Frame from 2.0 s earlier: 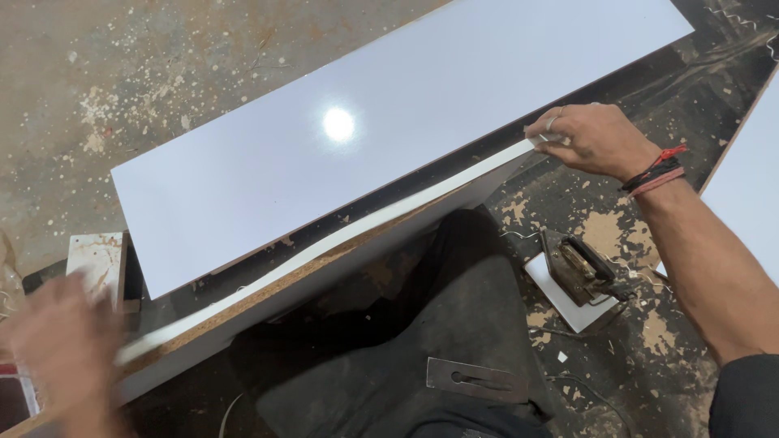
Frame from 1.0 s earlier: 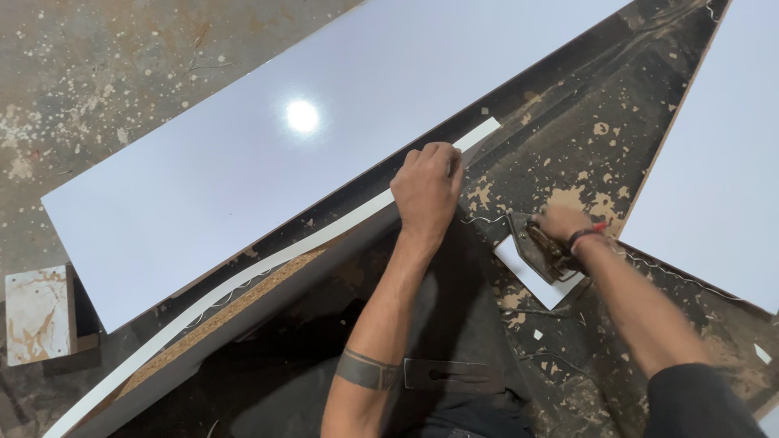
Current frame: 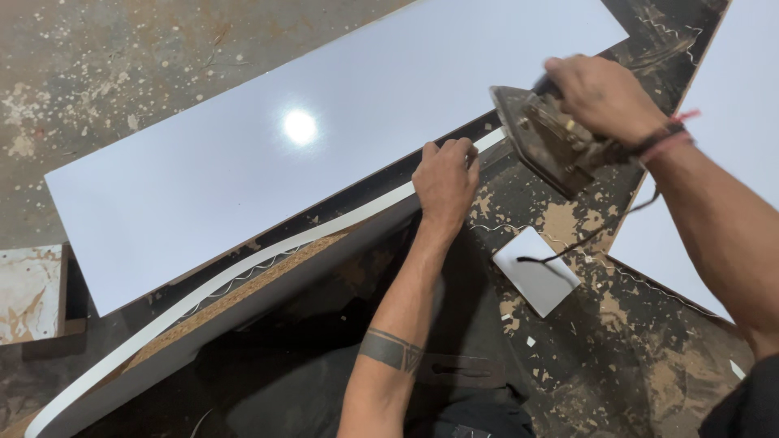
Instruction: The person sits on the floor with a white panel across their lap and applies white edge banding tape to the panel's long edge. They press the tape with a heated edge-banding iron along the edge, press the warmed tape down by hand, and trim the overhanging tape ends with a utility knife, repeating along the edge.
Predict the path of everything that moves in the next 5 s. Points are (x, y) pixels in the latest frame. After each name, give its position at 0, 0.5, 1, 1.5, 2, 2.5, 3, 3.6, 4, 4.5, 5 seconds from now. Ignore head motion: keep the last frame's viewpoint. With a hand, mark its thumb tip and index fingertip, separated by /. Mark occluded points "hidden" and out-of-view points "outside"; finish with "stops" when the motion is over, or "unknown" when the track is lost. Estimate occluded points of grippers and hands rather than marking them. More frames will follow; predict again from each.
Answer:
long white laminated chipboard panel: (280, 290) (259, 296) (212, 333) (196, 343) (206, 341) (211, 336) (161, 372) (85, 416) (84, 421) (93, 414) (216, 333)
white edge banding tape: (280, 248) (257, 259) (202, 295) (200, 315) (215, 316) (219, 311) (173, 346) (103, 384) (101, 386) (106, 382) (214, 312)
old metal electric iron: (550, 137) (505, 147) (425, 189) (352, 232) (462, 159) (465, 158) (317, 254) (233, 296) (238, 295) (242, 298) (363, 229)
left hand: (474, 155)/(470, 156) (453, 167)/(444, 166) (372, 220)/(358, 224) (328, 247)/(307, 252) (324, 250)/(302, 255) (323, 247)/(305, 249) (274, 278)/(254, 285) (213, 309)/(185, 315) (217, 313)/(193, 312) (212, 313)/(196, 308) (208, 325)/(192, 316)
right hand: (557, 60)/(552, 90) (483, 77)/(504, 97) (396, 121)/(427, 134) (320, 165)/(349, 167) (465, 106)/(452, 94) (468, 106)/(458, 90) (285, 200)/(319, 187) (194, 246)/(237, 225) (203, 250)/(240, 226) (202, 250)/(243, 230) (349, 179)/(370, 165)

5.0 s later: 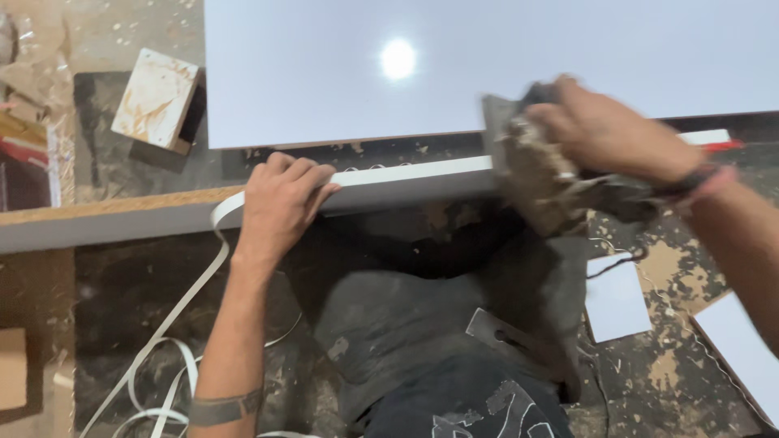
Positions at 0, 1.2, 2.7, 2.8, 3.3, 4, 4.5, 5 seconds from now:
long white laminated chipboard panel: (341, 198) (330, 201) (413, 194) (410, 194) (413, 184) (382, 184) (339, 190) (344, 192)
white edge banding tape: (347, 179) (341, 180) (424, 178) (421, 177) (423, 171) (388, 174) (338, 176) (343, 178)
old metal electric iron: (538, 162) (416, 181) (636, 271) (636, 269) stops
left hand: (337, 187)/(328, 173) (341, 187)/(332, 174) (292, 199)/(285, 190) (294, 197)/(285, 189) (328, 188)/(321, 173) (335, 185)/(329, 170) stops
right hand: (537, 108)/(554, 106) (379, 135)/(408, 126) (637, 245)/(645, 247) (639, 244)/(643, 248) (661, 144)/(705, 109) (655, 96)/(636, 108) (320, 156)/(323, 116) (629, 102)/(622, 93)

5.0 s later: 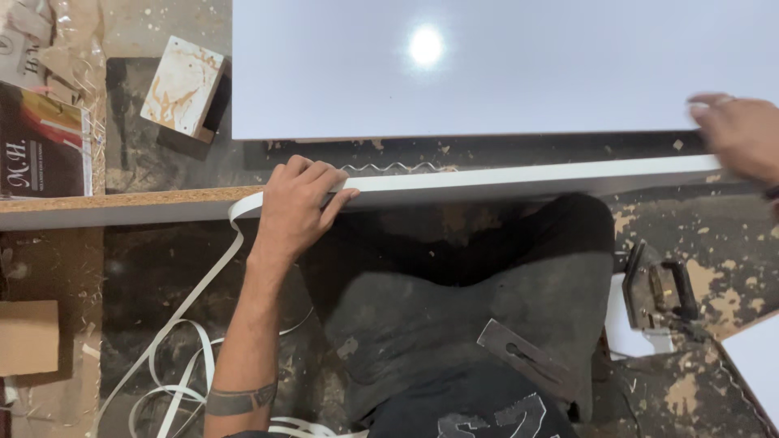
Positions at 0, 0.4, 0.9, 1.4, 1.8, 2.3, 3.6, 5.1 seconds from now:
long white laminated chipboard panel: (359, 201) (364, 204) (382, 201) (365, 200) (386, 199) (411, 191) (494, 190) (485, 192)
white edge banding tape: (359, 184) (350, 185) (390, 185) (370, 185) (391, 181) (411, 179) (475, 173) (467, 178)
flat slotted metal blade: (523, 356) (523, 356) (523, 356) (523, 356) (523, 356) (523, 356) (725, 212) (735, 202)
left hand: (355, 191)/(342, 181) (351, 192)/(341, 178) (350, 193)/(340, 179) (338, 192)/(327, 177) (339, 194)/(329, 179) (398, 196)/(399, 156) (701, 183)/(767, 140) (704, 193)/(754, 137)
right hand: (672, 118)/(665, 107) (343, 209)/(328, 156) (639, 121)/(642, 120) (420, 145)/(405, 135) (762, 72)/(690, 98) (550, 308)/(561, 284) (745, 212)/(727, 180) (753, 166)/(725, 189)

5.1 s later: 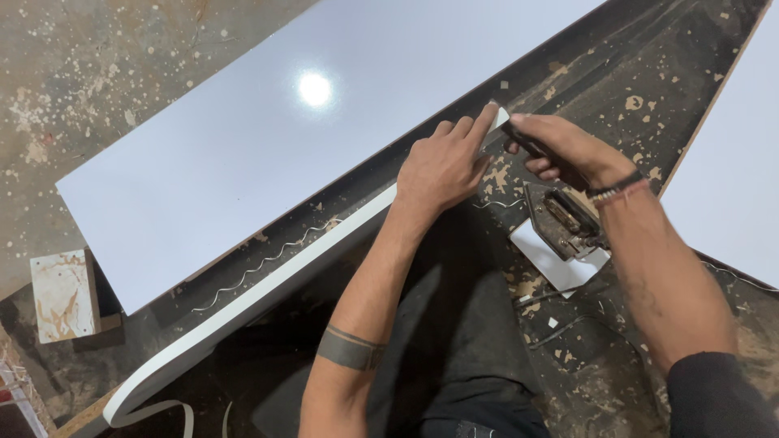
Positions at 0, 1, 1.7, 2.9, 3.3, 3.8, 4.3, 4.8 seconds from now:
long white laminated chipboard panel: (298, 282) (207, 343) (239, 317) (250, 313) (255, 313) (200, 349) (199, 352) (196, 355)
white edge banding tape: (298, 263) (243, 299) (243, 299) (243, 299) (243, 299) (234, 309) (222, 319) (221, 322)
flat slotted metal blade: (531, 145) (393, 265) (187, 290) (404, 119) (410, 112) (406, 229) (407, 141) (302, 214)
left hand: (491, 161)/(489, 99) (387, 334)/(342, 276) (230, 279)/(272, 257) (489, 108)/(496, 96) (440, 95)/(439, 84) (315, 284)/(297, 268) (266, 298)/(250, 284) (262, 298)/(249, 283)
right hand: (514, 116)/(515, 140) (386, 282)/(384, 259) (541, 91)/(503, 92) (523, 101)/(492, 84) (550, 110)/(562, 98) (447, 253)/(419, 224) (399, 165)/(386, 180) (306, 239)/(283, 252)

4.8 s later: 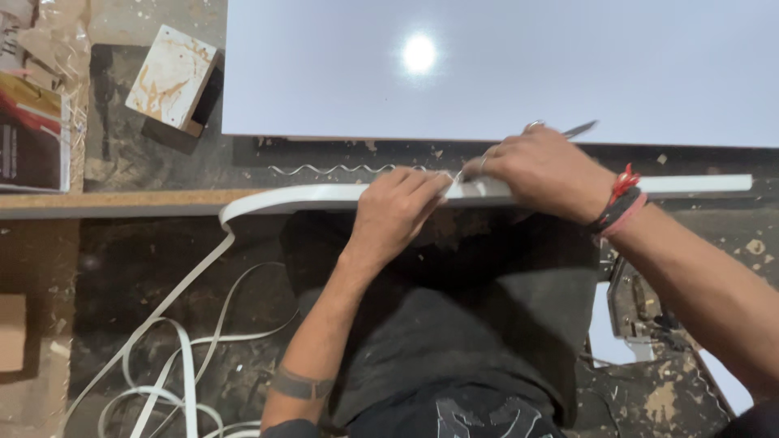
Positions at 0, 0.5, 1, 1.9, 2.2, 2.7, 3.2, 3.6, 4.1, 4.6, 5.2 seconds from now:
long white laminated chipboard panel: (347, 206) (375, 201) (404, 199) (355, 205) (379, 196) (551, 183) (550, 184) (559, 187) (544, 187) (529, 186) (518, 187)
white edge banding tape: (341, 192) (371, 192) (396, 192) (327, 191) (357, 173) (528, 169) (513, 172) (520, 176) (521, 173) (517, 171) (419, 178)
old metal electric iron: (637, 304) (637, 304) (637, 304) (637, 304) (637, 304) (637, 304) (637, 304) (637, 304) (631, 301) (679, 286) (710, 176)
flat slotted metal blade: (536, 148) (528, 318) (515, 364) stops
left hand: (443, 196)/(447, 175) (518, 193)/(522, 178) (407, 200)/(400, 182) (218, 212)/(215, 201) (151, 193)/(147, 175) (543, 179)/(550, 160) (538, 172)/(537, 156) (541, 177)/(535, 162) (544, 176)/(540, 161) (537, 175)/(527, 161) (539, 178)/(528, 165)
right hand: (508, 171)/(472, 169) (525, 330)/(512, 304) (526, 260)/(528, 235) (548, 191)/(540, 172) (636, 174)/(642, 143) outside/(764, 91) (598, 119)/(600, 96) outside (653, 270)/(662, 276) (736, 269)/(725, 256) (767, 116)/(752, 121)

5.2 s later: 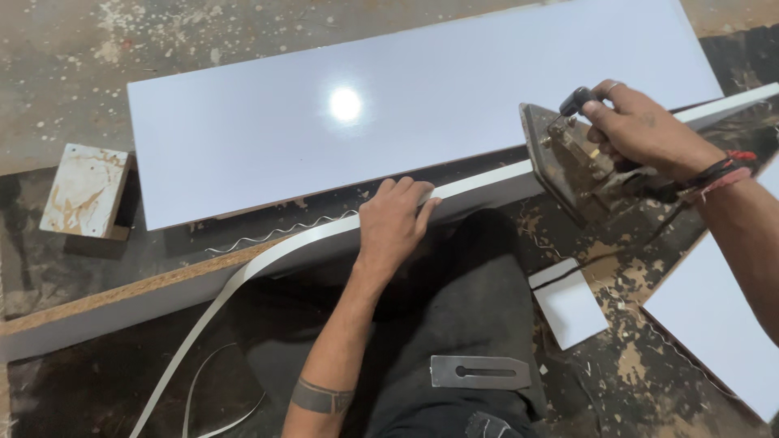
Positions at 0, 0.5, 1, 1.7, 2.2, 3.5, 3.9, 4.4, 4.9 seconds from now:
long white laminated chipboard panel: (426, 211) (311, 253) (234, 282) (334, 246) (337, 245) (286, 264) (336, 246) (291, 261) (298, 258)
white edge banding tape: (347, 224) (296, 239) (232, 275) (321, 232) (317, 231) (275, 248) (295, 241) (274, 246) (275, 246)
old metal electric iron: (577, 161) (446, 194) (373, 217) (554, 160) (494, 183) (426, 198) (604, 146) (381, 220) (388, 220)
left hand: (439, 199)/(427, 190) (397, 213)/(388, 204) (330, 232)/(306, 233) (310, 242)/(293, 240) (311, 241)/(292, 241) (267, 255)/(250, 253) (264, 256)/(245, 256) (267, 253)/(249, 252) (266, 255)/(251, 250)
right hand: (588, 108)/(585, 112) (442, 142)/(448, 134) (355, 166)/(369, 154) (566, 108)/(566, 112) (499, 132)/(505, 143) (425, 145)/(434, 153) (624, 88)/(620, 101) (361, 173)/(385, 178) (368, 178)/(392, 180)

